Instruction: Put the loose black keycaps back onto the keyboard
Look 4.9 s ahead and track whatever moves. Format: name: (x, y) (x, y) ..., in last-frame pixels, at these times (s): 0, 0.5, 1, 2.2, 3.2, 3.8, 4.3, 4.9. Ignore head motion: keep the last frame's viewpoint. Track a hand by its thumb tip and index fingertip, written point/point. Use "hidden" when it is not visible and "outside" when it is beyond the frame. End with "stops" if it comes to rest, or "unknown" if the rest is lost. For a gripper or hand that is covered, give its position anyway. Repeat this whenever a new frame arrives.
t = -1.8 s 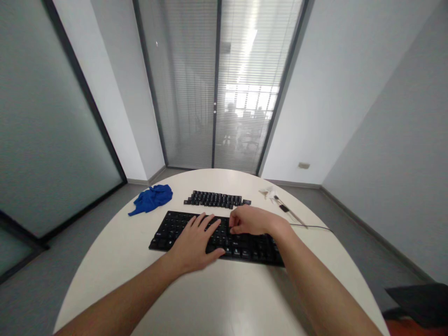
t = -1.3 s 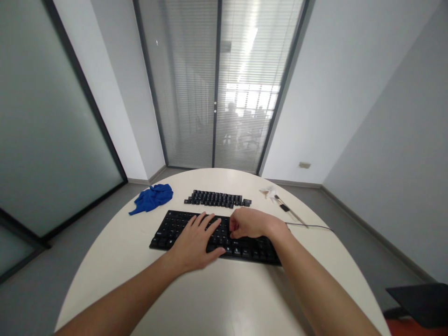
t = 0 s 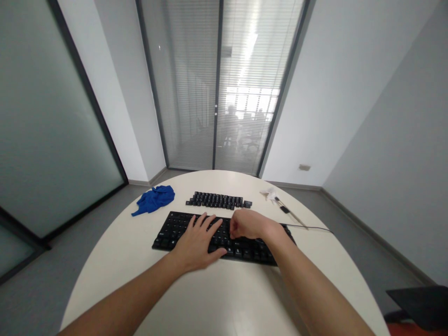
wide black keycap: (230, 208) (230, 208) (230, 208) (233, 208) (239, 236) (239, 236) (240, 231) (240, 236)
left hand: (224, 250)/(222, 221) (221, 250)/(221, 221) (216, 252)/(224, 225) (222, 251)/(224, 222) (221, 251)/(224, 223) (220, 250)/(225, 223) (220, 250)/(228, 226) (222, 258)/(238, 239)
right hand: (234, 237)/(232, 235) (236, 237)/(232, 236) (239, 241)/(237, 238) (235, 209)/(233, 206) (242, 242)/(238, 237) (240, 239)/(238, 235) (240, 234)/(237, 231) (239, 240)/(236, 237)

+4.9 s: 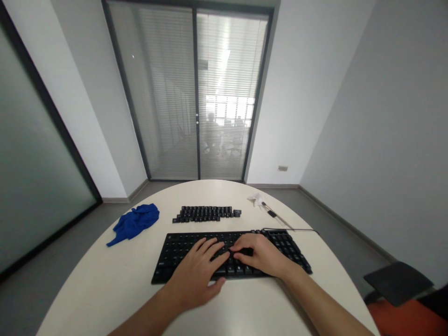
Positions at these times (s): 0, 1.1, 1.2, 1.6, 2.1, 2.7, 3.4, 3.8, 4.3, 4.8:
small black keycap: (218, 219) (218, 219) (218, 219) (218, 219) (218, 219) (220, 220) (227, 247) (229, 250) (232, 253) (234, 255)
left hand: (217, 279)/(231, 254) (221, 279)/(233, 252) (221, 280)/(233, 253) (225, 288)/(231, 254) (222, 256)/(225, 243) (218, 220)/(219, 219) (221, 247)/(225, 244) (224, 251)/(228, 247) (227, 254)/(231, 252) (227, 255)/(234, 254)
right hand: (233, 255)/(229, 252) (237, 255)/(234, 254) (238, 258)/(234, 258) (237, 260)/(237, 262) (236, 277)/(236, 257) (241, 278)/(236, 255) (239, 256)/(236, 251) stops

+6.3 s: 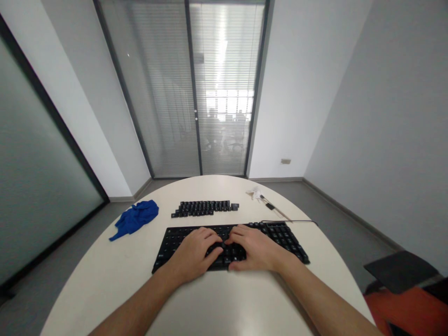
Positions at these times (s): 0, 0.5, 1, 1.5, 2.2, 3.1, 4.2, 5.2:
small black keycap: (211, 213) (212, 214) (217, 214) (224, 243) (224, 246) (224, 249) hidden hidden
left hand: (220, 248)/(222, 244) (210, 216)/(211, 214) (215, 217)/(218, 215) (221, 245)/(224, 240) (222, 247)/(227, 245) (221, 248)/(225, 249) (224, 269)/(230, 249) (207, 228)/(208, 226)
right hand: (231, 270)/(226, 246) (236, 273)/(231, 246) (237, 272)/(232, 246) (235, 268)/(232, 245) (234, 262)/(232, 245) (233, 261)/(230, 245) (232, 270)/(228, 250) (229, 272)/(228, 249)

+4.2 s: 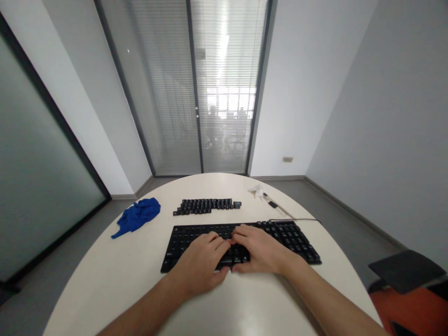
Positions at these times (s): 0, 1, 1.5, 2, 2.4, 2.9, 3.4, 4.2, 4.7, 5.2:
small black keycap: (209, 211) (209, 211) (209, 211) (219, 231) (221, 242) (223, 244) (223, 248) (223, 247) hidden hidden
left hand: (227, 268)/(233, 248) (209, 227)/(211, 224) (209, 213)/(210, 211) (216, 233)/(220, 229) (219, 244)/(224, 240) (221, 246)/(227, 244) (221, 254)/(226, 249) (218, 255)/(225, 254) (215, 241)/(218, 240) (201, 214)/(205, 209)
right hand: (235, 269)/(231, 248) (233, 271)/(230, 248) (234, 273)/(231, 248) (236, 271)/(230, 245) (237, 271)/(224, 236) (236, 271)/(225, 240) (237, 270)/(229, 246) (234, 270)/(224, 246) stops

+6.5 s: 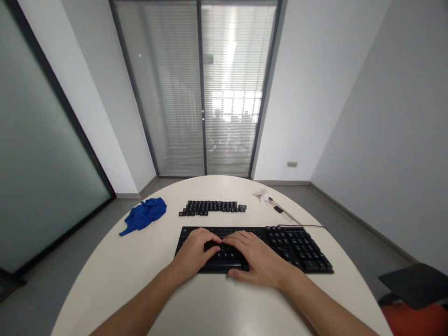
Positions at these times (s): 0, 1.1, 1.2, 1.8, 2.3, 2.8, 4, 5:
small black keycap: (206, 214) (206, 214) (206, 214) (206, 214) (206, 214) (209, 216) (215, 245) (217, 247)
left hand: (217, 248)/(222, 244) (213, 269)/(223, 254) (211, 276)/(222, 253) (216, 273)/(223, 253) (202, 218)/(206, 212) (208, 216)/(212, 217) (212, 246)/(216, 245) (213, 247)/(217, 250)

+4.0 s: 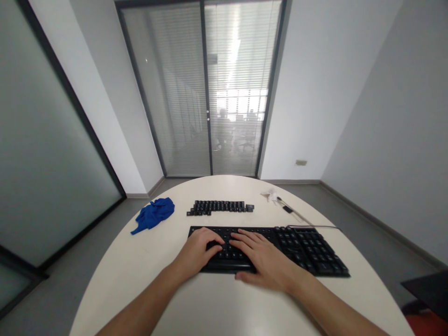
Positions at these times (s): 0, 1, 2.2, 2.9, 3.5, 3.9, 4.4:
small black keycap: (209, 214) (209, 214) (209, 214) (209, 214) (214, 215) (226, 234) (225, 246)
left hand: (220, 246)/(224, 246) (222, 247)/(226, 250) (215, 269)/(229, 253) (205, 223)/(208, 219) (213, 215)/(216, 218) (222, 236)/(224, 233) (222, 247)/(226, 244)
right hand: (238, 279)/(230, 243) (238, 280)/(229, 244) (237, 278)/(226, 246) (238, 278)/(222, 250) (244, 280)/(229, 245) stops

